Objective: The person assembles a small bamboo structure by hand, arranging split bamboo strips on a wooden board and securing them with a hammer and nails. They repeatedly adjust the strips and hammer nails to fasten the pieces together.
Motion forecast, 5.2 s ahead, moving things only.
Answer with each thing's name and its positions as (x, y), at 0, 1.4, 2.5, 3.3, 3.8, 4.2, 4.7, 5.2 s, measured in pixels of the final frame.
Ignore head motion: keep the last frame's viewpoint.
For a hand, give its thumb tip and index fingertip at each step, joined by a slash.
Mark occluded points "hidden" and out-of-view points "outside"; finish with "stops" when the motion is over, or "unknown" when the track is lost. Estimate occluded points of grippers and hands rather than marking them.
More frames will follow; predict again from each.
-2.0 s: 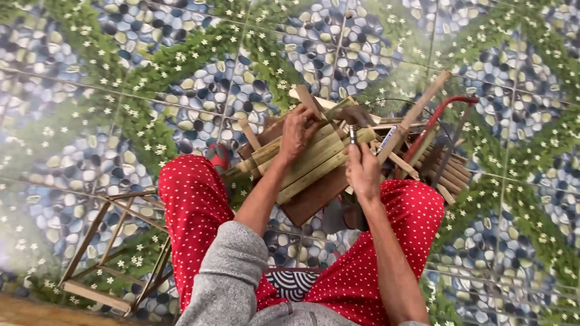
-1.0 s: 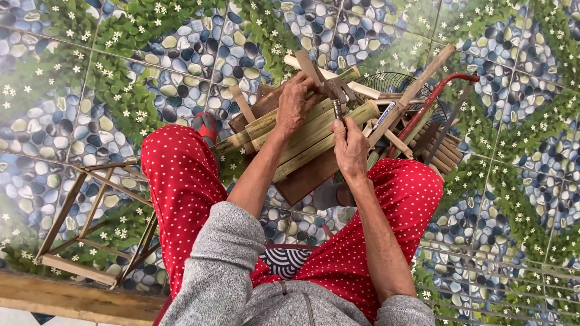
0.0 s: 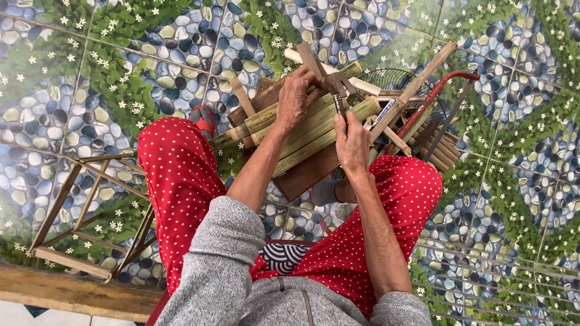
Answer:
claw hammer with black grip: (341, 109) (365, 111) (346, 123) (309, 133) (315, 146) stops
small thin nail: hidden hidden hidden hidden (333, 155) (343, 177) (341, 175) (329, 148)
left hand: (323, 90)/(321, 86) (315, 95)/(313, 93) (334, 111)/(329, 110) (306, 97)/(300, 96) (336, 155)/(330, 152) (346, 179)/(342, 178) (341, 177)/(337, 176) (334, 150)/(327, 152)
right hand: (338, 115)/(335, 127) (368, 104)/(356, 115) (332, 120)/(333, 113) (312, 134)/(316, 130) (332, 163)/(340, 149) (333, 185)/(345, 184) (340, 180)/(347, 180) (336, 147)/(337, 150)

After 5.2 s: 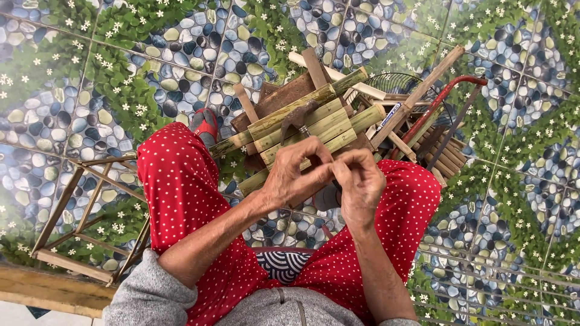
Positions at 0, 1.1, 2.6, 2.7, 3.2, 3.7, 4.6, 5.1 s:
small thin nail: (331, 162) (343, 100) (329, 90) (329, 90) (328, 89) hidden hidden hidden
left hand: (336, 164)/(329, 166) (309, 121)/(308, 119) (309, 96)/(313, 92) (309, 96)/(313, 92) (311, 96)/(314, 93) (311, 96)/(315, 92) (313, 95)/(316, 91) (319, 97)/(321, 90)
right hand: (338, 161)/(339, 164) (345, 105)/(345, 106) (330, 89)/(332, 90) stops

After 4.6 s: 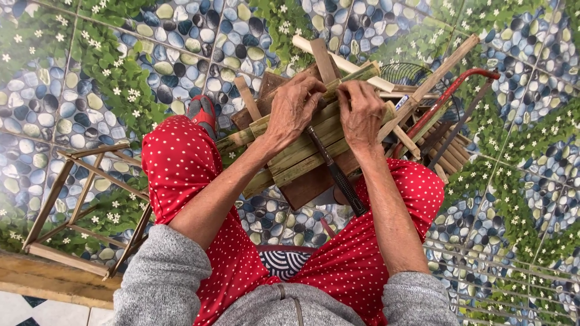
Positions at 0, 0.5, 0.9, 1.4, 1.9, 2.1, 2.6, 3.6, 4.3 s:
claw hammer with black grip: (322, 150) (322, 150) (322, 150) (322, 150) (322, 150) (322, 150) (327, 148) (360, 117) (359, 117)
left hand: (322, 93)/(326, 89) (329, 95)/(331, 88) (333, 90)/(335, 87) (336, 92)/(335, 91) (337, 94)/(336, 91) (338, 94)/(337, 92) (340, 95)/(338, 93) (339, 93)/(336, 92) (338, 90)/(334, 91)
right hand: (338, 86)/(340, 89) (337, 88)/(340, 89) (336, 90)/(343, 89) (337, 91)/(346, 88) (340, 89)/(350, 86) (320, 132)/(332, 122) (324, 153)/(327, 144) (354, 116)/(356, 115) (353, 116)/(350, 117)

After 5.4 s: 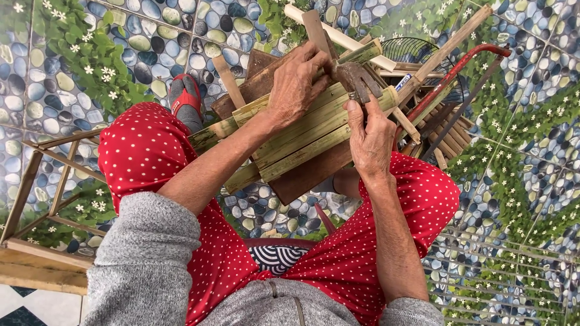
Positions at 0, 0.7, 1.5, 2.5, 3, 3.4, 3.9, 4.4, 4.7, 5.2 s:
claw hammer with black grip: (359, 107) (378, 96) (359, 103) (363, 100) (371, 100) (364, 100) (389, 113) (404, 107) (394, 91) (383, 90)
left hand: (322, 76)/(325, 70) (324, 74)/(323, 72) (327, 74)/(326, 71) (329, 72)/(326, 70) (331, 72)/(326, 71) (328, 71)/(325, 71) (322, 61)/(320, 59) (294, 41)/(296, 46) (281, 23)/(281, 28) (320, 49)/(310, 52)
right hand: (353, 105)/(348, 105) (374, 94)/(363, 97) (353, 101)/(349, 98) (355, 100)/(353, 101) (363, 100)/(357, 98) (358, 99)/(354, 100) (386, 98)/(375, 101) (415, 83)/(393, 88) (401, 68)/(382, 77) (392, 58)/(373, 66)

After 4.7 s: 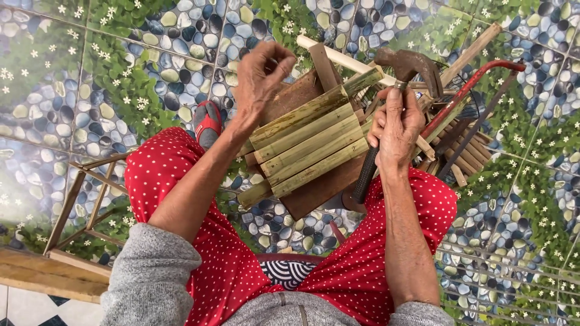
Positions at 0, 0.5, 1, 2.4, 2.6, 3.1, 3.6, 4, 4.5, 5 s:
claw hammer with black grip: (390, 113) (382, 112) (388, 113) (393, 113) (397, 112) (394, 113) (390, 115) (385, 112) (399, 111) (410, 115)
left hand: (288, 57)/(288, 62) (323, 78)/(314, 81) (334, 92)/(329, 92) (324, 81)/(321, 77) (338, 110)/(337, 102) (381, 186)/(391, 172) (409, 242)/(425, 240) (408, 257)/(416, 257) (328, 168)/(342, 175) (323, 187)/(322, 187)
right hand: (395, 92)/(380, 101) (387, 84)/(372, 91) (394, 82)/(379, 89) (397, 79)/(382, 87) (399, 78)/(383, 86) (395, 80)/(378, 87) (389, 79)/(374, 86) (380, 78)/(367, 86) (398, 82)/(384, 79) (413, 83)/(393, 84)

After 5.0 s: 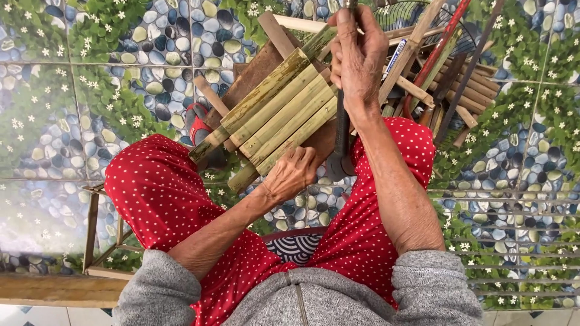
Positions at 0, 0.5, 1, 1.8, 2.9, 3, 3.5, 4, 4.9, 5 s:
claw hammer with black grip: (346, 53) (347, 54) (297, 82) (286, 105) stops
left hand: (308, 156)/(308, 157) (292, 122)/(288, 128) (193, 63)/(200, 72) (249, 81)/(244, 86) (253, 79)/(251, 88) (253, 78)/(251, 87) (254, 77)/(253, 87) (252, 75)/(252, 84) (229, 64)/(229, 78) (222, 63)/(223, 77)
right hand: (344, 19)/(330, 27) (341, 19)/(329, 29) (281, 72)/(284, 80) (266, 105)/(265, 89) (247, 86)/(254, 78) (247, 86)/(254, 79) (250, 88)/(254, 76) (250, 87)/(256, 76) (297, 58)/(299, 54) (292, 75)/(294, 73)

